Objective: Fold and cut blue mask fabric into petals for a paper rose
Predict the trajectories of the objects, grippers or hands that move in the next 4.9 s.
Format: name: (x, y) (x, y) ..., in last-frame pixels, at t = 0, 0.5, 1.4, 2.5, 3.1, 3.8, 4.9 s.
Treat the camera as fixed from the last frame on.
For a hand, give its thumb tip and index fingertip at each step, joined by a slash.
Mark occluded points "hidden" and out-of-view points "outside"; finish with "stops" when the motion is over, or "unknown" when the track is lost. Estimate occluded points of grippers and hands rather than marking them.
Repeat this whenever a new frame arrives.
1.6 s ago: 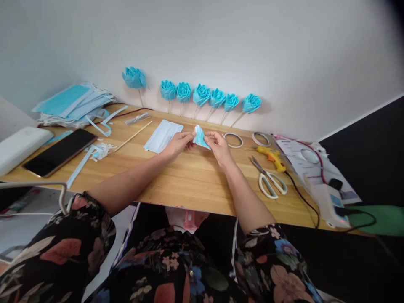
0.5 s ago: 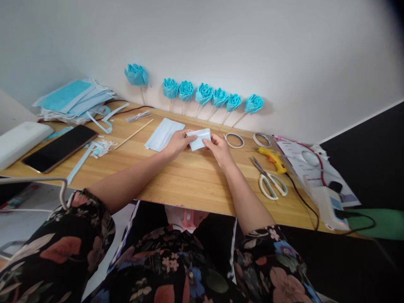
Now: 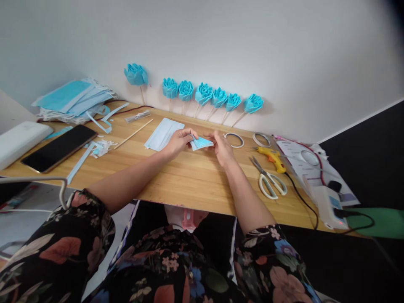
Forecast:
small folded piece of blue mask fabric: (201, 143) (198, 142) (192, 137) (201, 138) (202, 140) (197, 138) (197, 141)
left hand: (194, 138)/(196, 139) (198, 128)/(200, 131) (196, 127)/(190, 134) (202, 136)/(196, 138) (205, 144)/(201, 143) (201, 136)/(198, 134) (199, 141)/(195, 142)
right hand: (214, 130)/(204, 136) (201, 139)/(202, 147) (202, 138)/(200, 144) (206, 134)/(204, 139) (203, 137)/(207, 125) (203, 139)/(202, 135) (200, 144)/(203, 145)

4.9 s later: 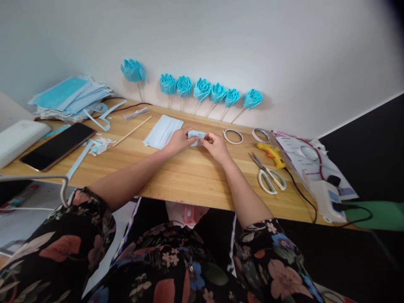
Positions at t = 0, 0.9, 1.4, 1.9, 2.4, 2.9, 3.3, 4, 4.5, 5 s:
left hand: (198, 138)/(194, 138) (202, 133)/(200, 134) (202, 133)/(199, 136) (204, 135)/(201, 138) (205, 134)/(201, 138) (201, 131)/(200, 136) (203, 133)/(202, 138) (205, 135)/(202, 138) (204, 135)/(202, 139) (199, 124)/(196, 141)
right hand: (200, 140)/(202, 141) (204, 134)/(204, 132) (203, 134)/(203, 132) (203, 134)/(204, 133) (204, 133)/(205, 137) (206, 132)/(205, 133) (203, 134)/(204, 135) (205, 134)/(205, 137) (203, 135)/(202, 133) (202, 135)/(202, 137)

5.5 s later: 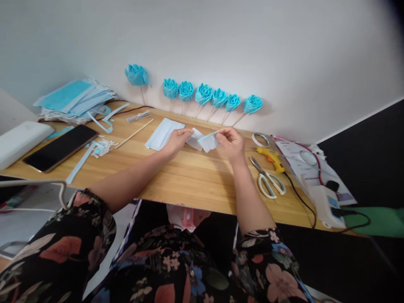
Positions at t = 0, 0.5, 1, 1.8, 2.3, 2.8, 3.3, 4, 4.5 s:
left hand: (197, 130)/(196, 137) (203, 133)/(200, 141) (203, 131)/(202, 143) (200, 132)/(201, 132) (202, 136)/(200, 135) (203, 137)/(201, 134) (204, 140)/(201, 138) (200, 138)/(200, 136) (201, 138)/(200, 138)
right hand: (215, 133)/(217, 134) (204, 138)/(204, 137) (205, 137)/(205, 139) (207, 136)/(208, 134) (207, 136)/(210, 130) (208, 136)/(207, 136) (208, 135)/(207, 135) (206, 138)/(205, 138) (205, 138)/(205, 135)

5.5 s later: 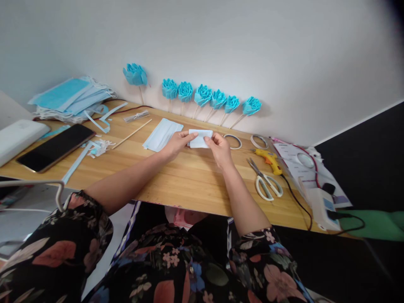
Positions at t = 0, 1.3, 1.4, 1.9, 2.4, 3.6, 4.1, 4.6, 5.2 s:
left hand: (200, 133)/(199, 139) (203, 142)/(200, 145) stops
right hand: (204, 137)/(205, 139) (203, 139)/(202, 140) (203, 139)/(202, 141) (203, 139)/(202, 141) (202, 138)/(200, 135) (203, 139)/(195, 136) (202, 139)/(196, 136) (202, 140)/(199, 137) (203, 139)/(201, 137)

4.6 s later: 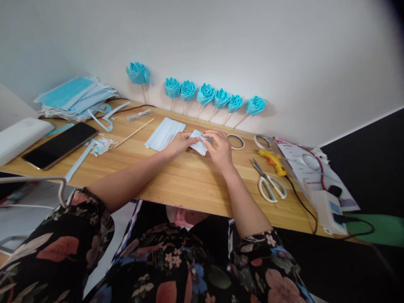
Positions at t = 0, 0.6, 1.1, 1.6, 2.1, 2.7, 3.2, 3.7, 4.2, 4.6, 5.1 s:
left hand: (204, 138)/(201, 142) (204, 139)/(202, 142) (204, 139)/(201, 142) (205, 139)/(201, 142) (206, 145)/(201, 147) (199, 131)/(196, 137) (197, 130)/(197, 132) (204, 138)/(204, 140) (205, 140)/(205, 141) (200, 132)/(201, 137) (200, 134)/(196, 140)

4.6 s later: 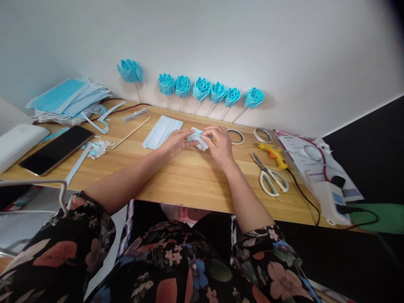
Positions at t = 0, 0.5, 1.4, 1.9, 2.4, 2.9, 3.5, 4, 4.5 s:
left hand: (197, 129)/(198, 134) (197, 131)/(193, 137) (202, 135)/(203, 141) (202, 137)/(203, 141) (202, 137)/(203, 140) (198, 135)/(198, 140) (195, 128)/(196, 134) (202, 132)/(197, 143) (203, 132)/(202, 142)

